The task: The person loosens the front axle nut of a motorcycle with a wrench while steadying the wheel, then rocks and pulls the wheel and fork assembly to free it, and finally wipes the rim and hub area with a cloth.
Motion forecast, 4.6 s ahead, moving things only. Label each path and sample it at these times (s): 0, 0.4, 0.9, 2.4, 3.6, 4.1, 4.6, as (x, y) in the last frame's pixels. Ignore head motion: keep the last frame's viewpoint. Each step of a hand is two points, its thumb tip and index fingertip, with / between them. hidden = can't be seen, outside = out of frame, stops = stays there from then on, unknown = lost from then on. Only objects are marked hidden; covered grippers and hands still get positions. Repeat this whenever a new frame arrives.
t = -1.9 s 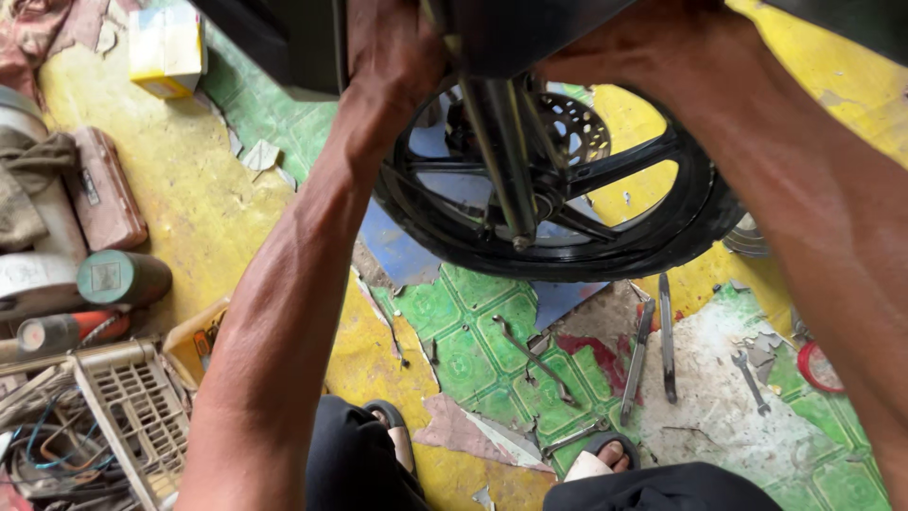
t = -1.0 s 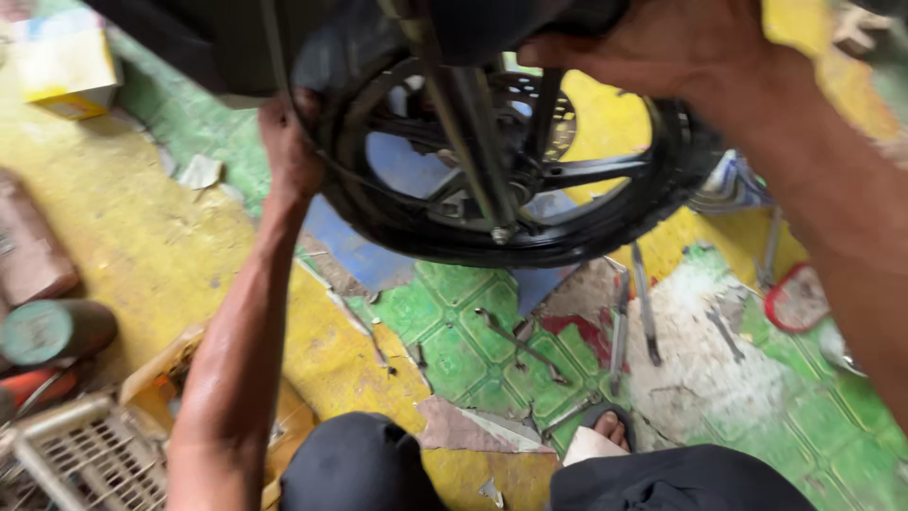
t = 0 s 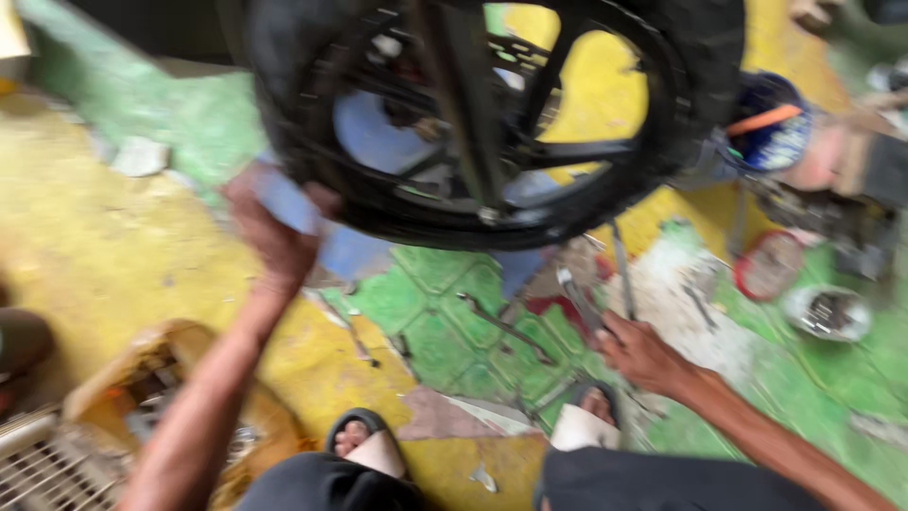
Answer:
flat steel tire lever: (589, 315) (510, 268) (497, 234) (431, 294) (429, 291) (432, 274) (439, 268)
black motorcycle front wheel with tire: (490, 114) (515, 112) (517, 115) (530, 132) (529, 137) (522, 132) (518, 135)
left hand: (326, 190)/(290, 164) (395, 244)/(408, 212) (410, 242)/(422, 219) (333, 139)/(333, 125) (327, 161)/(328, 139) (329, 135)/(328, 112) (331, 132)/(333, 103)
right hand: (597, 331)/(598, 324) (541, 271)/(542, 276) (517, 244)/(519, 223) (436, 285)/(434, 280) (430, 304)/(439, 286) (435, 284)/(439, 264) (448, 274)/(447, 253)

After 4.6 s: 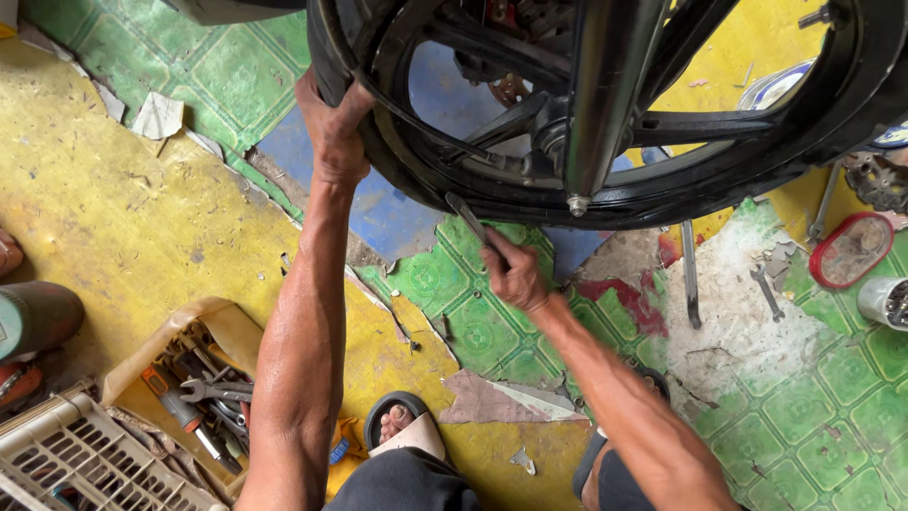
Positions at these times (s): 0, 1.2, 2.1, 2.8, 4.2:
flat steel tire lever: (487, 244) (626, 193) (619, 199) (600, 273) (527, 287)
black motorcycle front wheel with tire: (589, 92) (604, 84) (620, 88) (620, 81) (601, 87)
left hand: (371, 86)/(371, 51) (509, 222)/(511, 200) (392, 107)/(381, 69) (393, 115)/(388, 88) (388, 91)/(374, 57)
right hand: (485, 247)/(484, 224) (598, 206)/(604, 203) (590, 219)/(576, 200) (565, 254)/(574, 264) (516, 264)/(510, 278)

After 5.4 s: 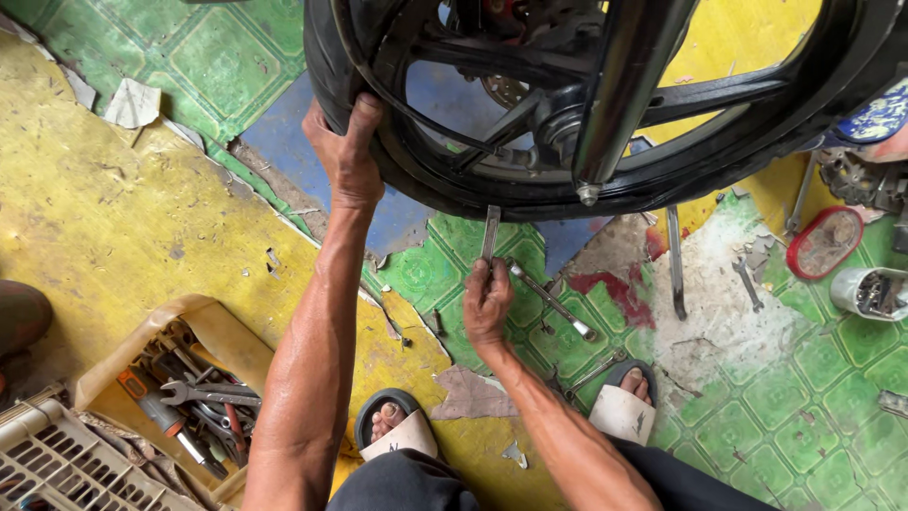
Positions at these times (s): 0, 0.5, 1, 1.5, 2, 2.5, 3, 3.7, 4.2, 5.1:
flat steel tire lever: (487, 261) (508, 259) (528, 250) (538, 245) (542, 243) (545, 236) (538, 234) (633, 202) (657, 183) (689, 270)
black motorcycle front wheel with tire: (596, 78) (592, 75) (593, 74) (591, 72) (588, 72) (589, 71) (580, 78) (597, 74) (608, 65) (600, 59)
left hand: (368, 101)/(363, 75) (367, 97)/(368, 75) (367, 100)/(365, 74) (369, 105)/(368, 81) (370, 104)/(370, 77) (370, 100)/(370, 76) (368, 96)/(365, 66) (516, 223)/(497, 182) (532, 214)/(541, 188) (527, 217)/(538, 190)
right hand: (480, 259)/(476, 268) (501, 260)/(504, 271) (523, 253)/(529, 261) (535, 251)/(543, 258) (538, 250)/(548, 260) (545, 245)/(553, 250) (538, 240)/(543, 245) (633, 216)/(638, 200) (632, 191)/(631, 179) (678, 281)/(654, 271)

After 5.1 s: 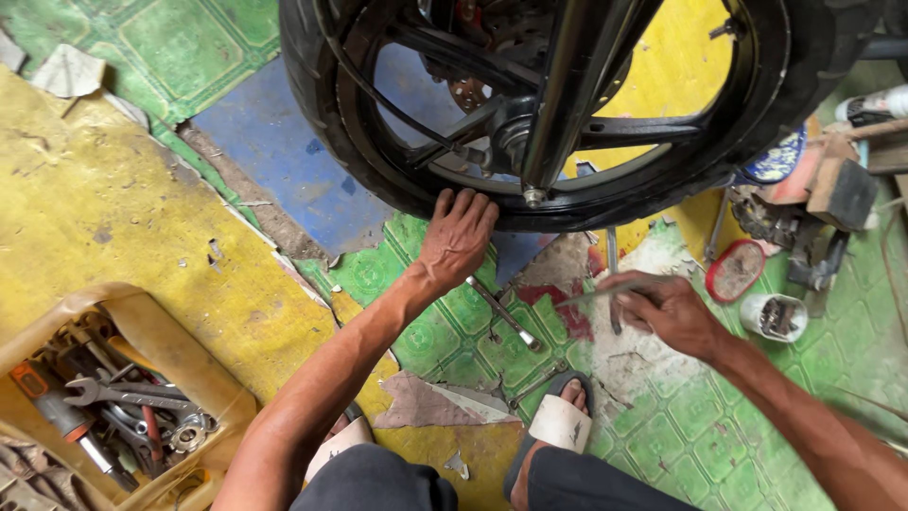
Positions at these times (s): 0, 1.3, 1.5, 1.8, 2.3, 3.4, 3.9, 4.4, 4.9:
flat steel tire lever: (624, 288) (580, 194) (573, 194) (566, 193) (555, 189) (560, 230) (548, 267) (530, 288) (577, 224)
black motorcycle front wheel with tire: (553, 92) (557, 91) (560, 93) (567, 88) (568, 84) (559, 108) (573, 112) (573, 115) (561, 117)
left hand: (481, 232)/(493, 206) (489, 228)/(495, 205) (487, 231)/(495, 206) (484, 226)/(490, 202) (358, 70)/(320, 21) (367, 83)/(339, 36) (370, 96)/(351, 66) (377, 121)/(355, 77) (376, 102)/(353, 64)
right hand: (615, 298)/(595, 288) (574, 195)/(563, 197) (562, 193)/(554, 197) (551, 194)/(545, 205) (558, 196)/(554, 205) (565, 226)/(565, 249) (551, 269)/(546, 252) (558, 310)/(533, 283) (597, 228)/(612, 233)

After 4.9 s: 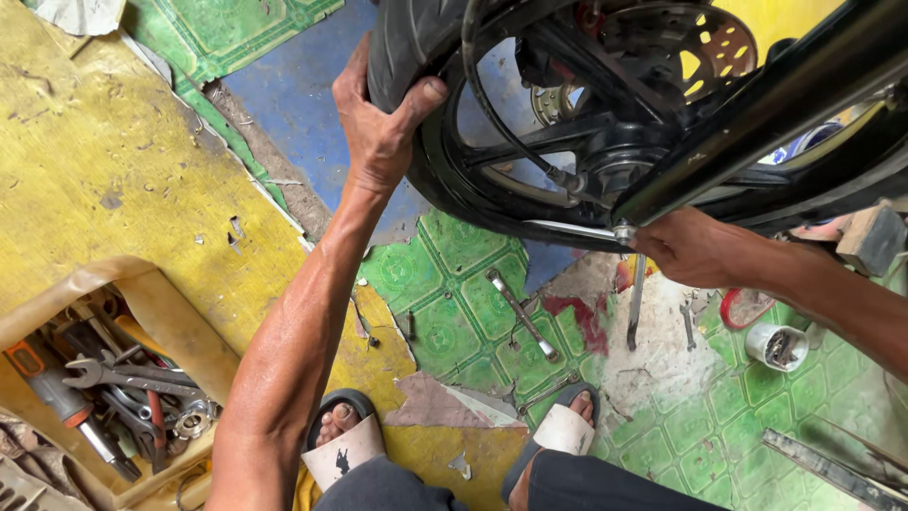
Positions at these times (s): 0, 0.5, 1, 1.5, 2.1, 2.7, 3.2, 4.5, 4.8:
flat steel tire lever: (613, 236) (582, 253) (565, 272) (557, 282) (532, 290) (520, 289) (513, 283) (525, 282) (525, 282)
black motorcycle front wheel with tire: (631, 128) (636, 125) (649, 126) (651, 123) (643, 129) (645, 130) (645, 128) (552, 80) (526, 87)
left hand: (443, 86)/(416, 37) (450, 72)/(420, 30) (457, 74)/(428, 21) (461, 65)/(424, 8) (456, 66)/(426, 23) (456, 69)/(430, 34) (446, 73)/(423, 37) (532, 256)/(515, 194) (538, 247)/(521, 208)
right hand: (636, 243)/(647, 249) (583, 270)/(580, 254) (569, 282)/(567, 263) (556, 292)/(559, 265) (525, 307)/(532, 277) (507, 312)/(525, 282) (501, 306)/(520, 280) (648, 249)/(619, 187) (646, 254)/(614, 185)

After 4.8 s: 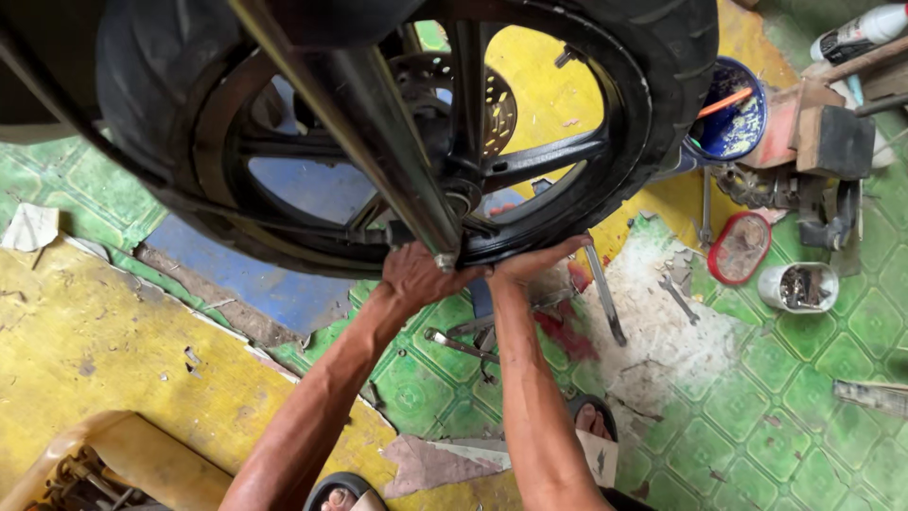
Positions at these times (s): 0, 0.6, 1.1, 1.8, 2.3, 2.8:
black motorcycle front wheel with tire: (418, 142) (397, 139) (393, 138) (359, 111) (366, 141) (404, 197)
left hand: (486, 277)/(462, 245) (482, 267)/(457, 230) (468, 258)/(453, 218) (405, 273)/(401, 220) (605, 161)/(534, 127) (490, 316)/(451, 252)
right hand: (593, 246)/(543, 191) (586, 235)/(541, 186) (580, 231)/(536, 179) (590, 179)/(584, 157) (616, 180)/(617, 159) (600, 165)/(598, 163)

